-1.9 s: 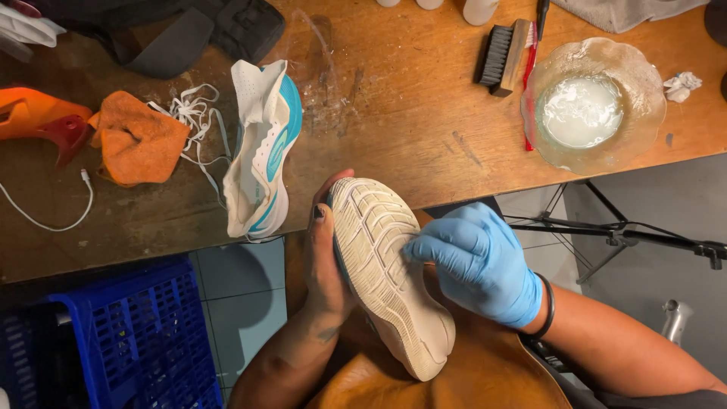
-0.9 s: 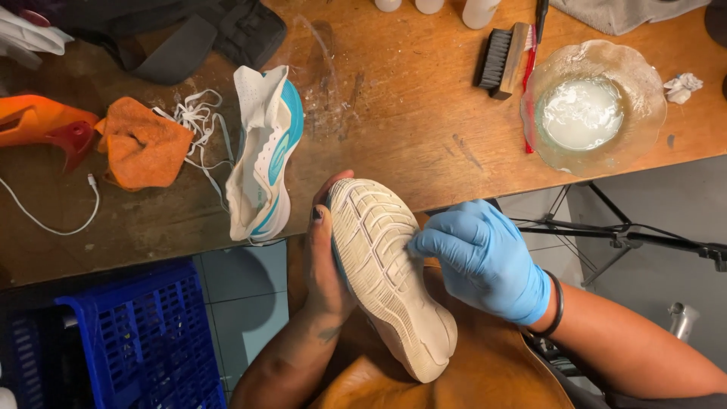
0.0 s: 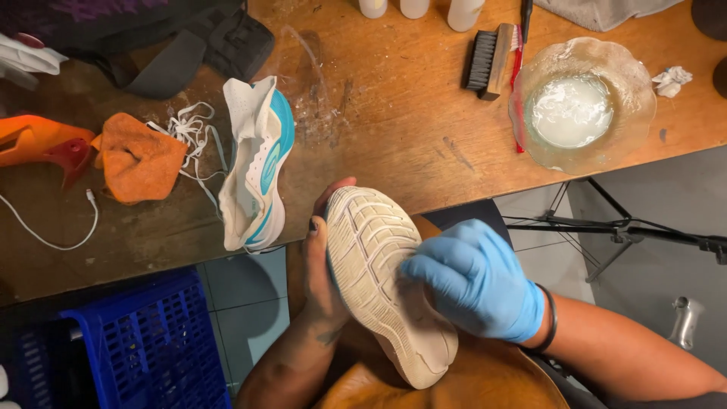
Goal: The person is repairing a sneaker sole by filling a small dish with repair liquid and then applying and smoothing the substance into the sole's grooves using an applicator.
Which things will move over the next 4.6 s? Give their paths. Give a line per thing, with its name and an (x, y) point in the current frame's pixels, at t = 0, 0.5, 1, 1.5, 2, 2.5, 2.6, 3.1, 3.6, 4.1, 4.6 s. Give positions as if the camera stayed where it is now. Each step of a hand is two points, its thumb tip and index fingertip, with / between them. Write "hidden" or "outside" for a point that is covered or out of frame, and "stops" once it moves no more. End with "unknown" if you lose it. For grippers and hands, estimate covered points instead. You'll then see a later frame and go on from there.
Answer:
white and teal sneaker with cream grooved sole: (386, 282) (387, 291) (389, 294) (384, 288) (393, 289) (394, 286) (395, 288) (385, 290) (385, 284) (405, 314) (420, 313)
small white cotton wad: hidden hidden hidden hidden hidden hidden hidden (448, 240) (435, 229) hidden hidden
left hand: (313, 221)/(352, 185) (325, 234)/(365, 189) (317, 236)/(352, 193) (325, 229)/(361, 187) (323, 228)/(356, 188) (330, 227)/(366, 185) (326, 229)/(358, 186) (311, 239)/(345, 191) (342, 241)/(379, 186) (385, 283)/(406, 199) (439, 334)/(433, 254)
right hand: (426, 265)/(405, 265) (419, 285)/(391, 264) (444, 243)/(419, 256) (422, 294)/(391, 279) (447, 237)/(421, 247) (430, 259)/(404, 260) (446, 250)/(424, 259) (445, 226)/(450, 236) (437, 221)/(442, 233) (418, 248)/(408, 249) (458, 279)/(446, 290)

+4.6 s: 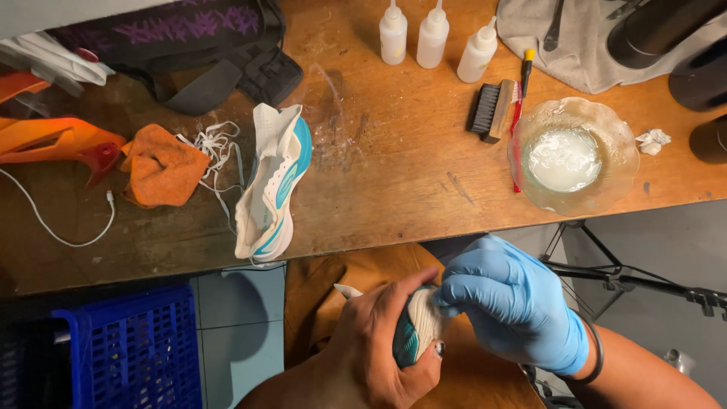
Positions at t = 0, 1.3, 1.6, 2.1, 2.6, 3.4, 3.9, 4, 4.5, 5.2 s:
white and teal sneaker with cream grooved sole: (416, 324) (436, 351) (443, 339) (444, 345) (450, 356) (461, 339) (457, 342) (457, 342) (437, 325) (334, 225)
small white cotton wad: hidden hidden (466, 314) hidden hidden (510, 315) (480, 327) (476, 341) (482, 242) hidden
left hand: (432, 345)/(431, 269) (444, 365)/(454, 301) (453, 355)/(452, 293) (467, 364)/(467, 290) (466, 376)/(477, 301) (462, 354)/(470, 293) (464, 364)/(465, 296) (463, 362)/(465, 297) (438, 340)/(444, 282) (345, 245)/(323, 195)
right hand: (453, 291)/(441, 301) (477, 310)/(453, 318) (492, 293)/(475, 316) (485, 338)/(455, 348) (484, 347)/(462, 335) (511, 302)/(516, 309) (492, 326)/(485, 325) (479, 347)/(486, 331) (481, 240)/(487, 241) outside

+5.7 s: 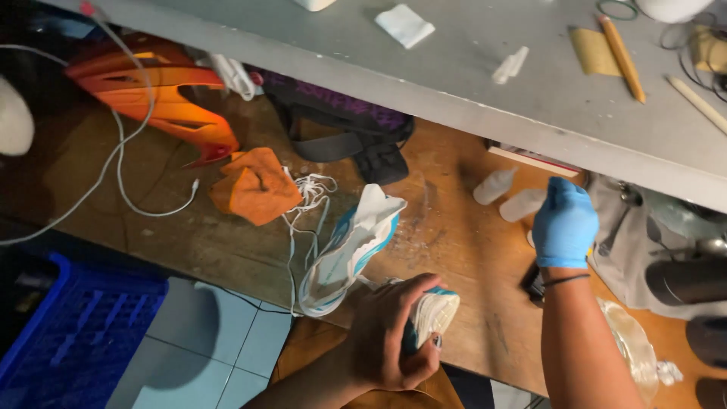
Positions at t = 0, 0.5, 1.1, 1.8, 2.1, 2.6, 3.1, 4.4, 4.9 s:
white and teal sneaker with cream grooved sole: (429, 317) (425, 323) (413, 338) (418, 336) (457, 313) outside (517, 405) (483, 387) (476, 394)
small white cotton wad: hidden hidden hidden hidden hidden hidden (528, 407) hidden (486, 391)
translucent plastic squeeze bottle: (521, 206) (522, 204) (512, 269) (488, 294) (512, 214) (541, 225) stops
left hand: (433, 339)/(436, 280) (427, 347)/(433, 284) (418, 359)/(418, 292) (424, 358)/(426, 294) (465, 338)/(471, 276) outside/(530, 377) outside/(531, 372) (489, 398)/(496, 347) outside/(485, 357)
right hand: (554, 190)/(550, 184) (553, 185)/(551, 177) (561, 242)/(561, 236) (531, 256)/(529, 256) (537, 201)/(530, 184) (565, 293)/(573, 301) (532, 408)/(536, 403) (511, 372)/(499, 363) (494, 393)/(500, 392)

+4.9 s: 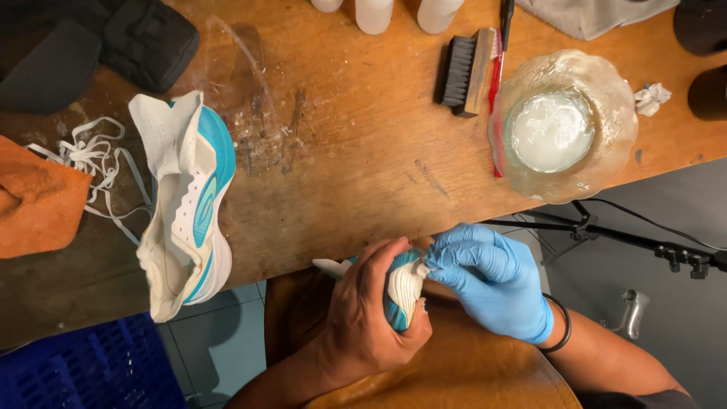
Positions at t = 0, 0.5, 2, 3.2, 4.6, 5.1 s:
white and teal sneaker with cream grooved sole: (403, 289) (403, 310) (410, 325) (398, 248) (407, 245) (404, 251)
small white cotton wad: (420, 269) (412, 300) (432, 309) hidden (417, 199) (406, 211)
left hand: (420, 301)/(399, 241) (414, 317)/(400, 264) (423, 342)/(406, 292) (415, 270)/(401, 183) (417, 277)/(395, 188) (415, 280)/(394, 190)
right hand: (430, 267)/(436, 263) (445, 295)/(422, 294) (442, 301)/(439, 303) (423, 212)/(407, 227) (422, 186)/(423, 185) (422, 222)/(414, 211)

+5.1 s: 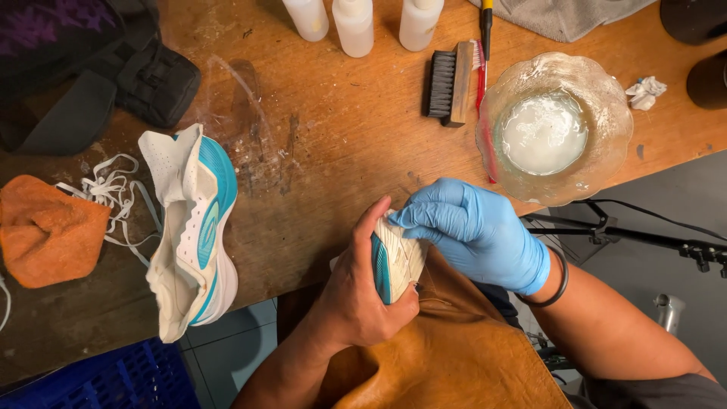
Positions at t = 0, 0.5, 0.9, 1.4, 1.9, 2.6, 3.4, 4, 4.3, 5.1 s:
white and teal sneaker with cream grooved sole: (396, 260) (393, 265) (391, 263) (387, 268) (387, 260) (384, 256) (377, 256) (373, 258) (375, 262) (382, 248)
small white cotton wad: (393, 220) hidden hidden hidden (380, 222) (383, 230) hidden hidden hidden (420, 236)
left hand: (410, 289)/(382, 201) (407, 289)/(382, 201) (405, 284)/(377, 197) (402, 287)/(378, 199) (401, 285)/(375, 197) (401, 283)/(373, 190) (400, 280)/(368, 185) (397, 279)/(366, 188) (396, 280)/(366, 189) (391, 274)/(372, 206)
right hand: (410, 230)/(400, 220) (407, 239)/(389, 248) (404, 250)/(382, 231) (403, 243)/(379, 249) (398, 211)/(387, 224) (396, 218)/(393, 234) (391, 244)/(381, 257) (385, 247)/(374, 253) (383, 244)/(372, 247) (420, 225)/(425, 237)

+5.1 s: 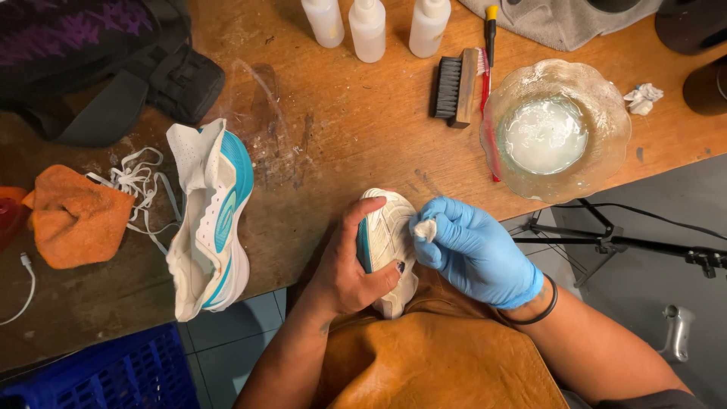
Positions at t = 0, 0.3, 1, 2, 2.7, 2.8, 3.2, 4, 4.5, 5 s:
white and teal sneaker with cream grooved sole: (389, 241) (388, 244) (382, 243) (375, 248) (369, 249) (370, 248) (371, 247) (374, 242) (375, 241) (372, 266)
small white cotton wad: (425, 229) (416, 229) (393, 221) hidden hidden hidden hidden hidden hidden hidden
translucent plastic squeeze bottle: (367, 30) (367, 30) (367, 30) (367, 30) (347, 88) (356, 84) (352, 73) hidden hidden (373, 90)
left hand: (396, 267)/(381, 200) (393, 258)/(384, 229) (399, 263)/(369, 196) (377, 270)/(367, 232) (372, 270)/(364, 230) (374, 269)/(365, 228) (373, 270)/(366, 227) (373, 271)/(370, 230) (376, 272)/(371, 232) (371, 290)/(366, 247)
right hand: (425, 220)/(430, 231) (423, 214)/(423, 209) (401, 217)/(402, 221) outside (374, 10)/(375, 2) (389, 10)/(388, 25) outside/(389, 3) outside outside (396, 41)/(416, 58)

